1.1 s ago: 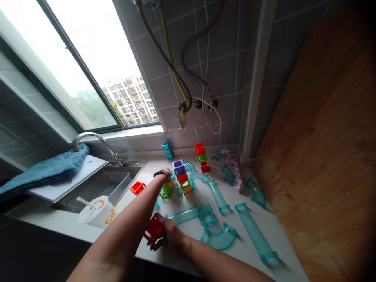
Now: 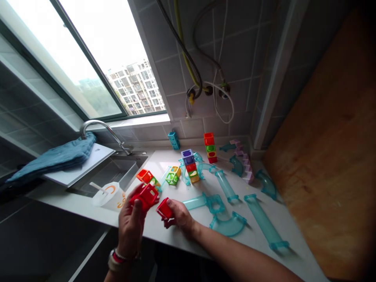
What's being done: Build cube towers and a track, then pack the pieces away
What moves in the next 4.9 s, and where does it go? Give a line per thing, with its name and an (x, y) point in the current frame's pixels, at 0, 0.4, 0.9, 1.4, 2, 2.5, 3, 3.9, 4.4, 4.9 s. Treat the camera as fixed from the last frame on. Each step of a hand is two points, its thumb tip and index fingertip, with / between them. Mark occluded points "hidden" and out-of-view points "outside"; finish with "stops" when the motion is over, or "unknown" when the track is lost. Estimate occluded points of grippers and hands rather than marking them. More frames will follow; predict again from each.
red open-frame cube: (145, 197) (150, 230) (158, 215) (155, 216) (148, 218) (146, 218) (147, 220) (153, 225) (155, 225) (154, 222)
left hand: (140, 197)/(142, 185) (140, 225)/(147, 212) (165, 220)/(156, 206) (165, 218)/(152, 205) (161, 222)/(148, 207) (153, 220)/(149, 210) (158, 222)/(151, 210) unknown
right hand: (169, 199)/(163, 209) (170, 201)/(170, 200) (163, 212)/(172, 200) (174, 196)/(171, 203) (166, 204)/(165, 202) (161, 219)/(161, 201) (161, 217)/(162, 202) (158, 219)/(158, 206) (160, 215)/(160, 209) (158, 217)/(159, 210)

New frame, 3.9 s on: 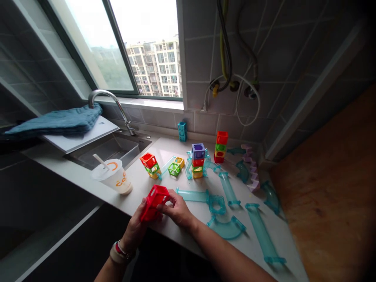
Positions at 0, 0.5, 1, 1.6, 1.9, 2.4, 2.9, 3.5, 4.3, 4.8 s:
red open-frame cube: (159, 197) (160, 197) (158, 194) (156, 199) (153, 200) (159, 183) (169, 139) (176, 135) (189, 130) (189, 131)
red open-frame cube: (150, 211) (154, 212) (152, 208) (152, 215) (152, 218) (157, 193) (170, 148) (177, 142) (190, 138) (190, 138)
right hand: (157, 207)/(157, 194) (159, 203)/(158, 197) (157, 204)/(157, 197) (158, 206)/(155, 200) (156, 207)/(152, 201) (157, 205)/(164, 182) (157, 205)/(154, 197) (157, 204)/(153, 204) stops

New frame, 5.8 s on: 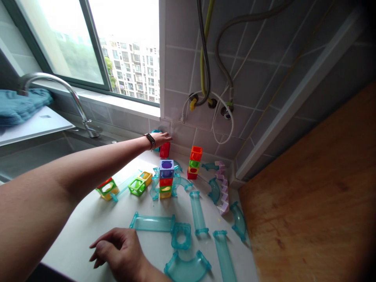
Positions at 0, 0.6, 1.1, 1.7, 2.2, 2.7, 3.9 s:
left hand: (164, 144)/(171, 142) (169, 150)/(169, 145) (168, 142)/(169, 143) (165, 142)/(170, 137) unknown

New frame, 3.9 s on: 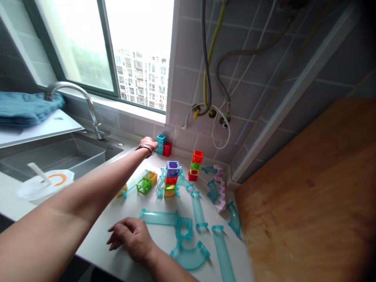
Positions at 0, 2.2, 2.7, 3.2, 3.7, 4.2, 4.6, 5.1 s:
red open-frame cube: (193, 177) hidden (161, 236) hidden hidden hidden hidden hidden
orange, green and yellow cube tower: (196, 165) hidden (175, 220) (194, 220) (206, 230) (210, 235) (211, 236) (207, 235)

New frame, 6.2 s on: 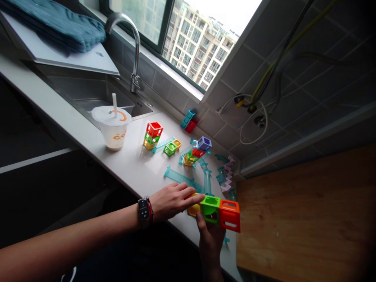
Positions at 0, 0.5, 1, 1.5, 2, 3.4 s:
red open-frame cube: hidden hidden (167, 184) (167, 189) (169, 192) (206, 128)
orange, green and yellow cube tower: (211, 209) (223, 180) (216, 171) (204, 171) stops
left hand: (188, 202)/(204, 196) (180, 199)/(184, 200) (173, 190)/(176, 178) (175, 194)/(177, 180) (174, 196)/(178, 183) (207, 133)/(206, 115)
right hand: (199, 212)/(207, 202) (216, 181)/(221, 179) (210, 172)/(216, 171) (199, 176)/(205, 172) (198, 177)/(203, 173) (138, 204)/(134, 198)

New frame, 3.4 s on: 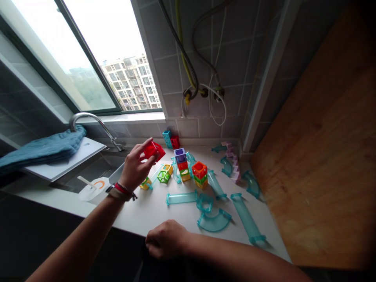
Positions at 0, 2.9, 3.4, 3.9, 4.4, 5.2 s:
red open-frame cube: (154, 152) (174, 135) (171, 134) (166, 134) stops
left hand: (158, 154)/(153, 139) (177, 130)/(169, 128) (179, 119)/(177, 123) (157, 180)/(153, 182) (157, 220)/(151, 223) (196, 244)/(195, 246)

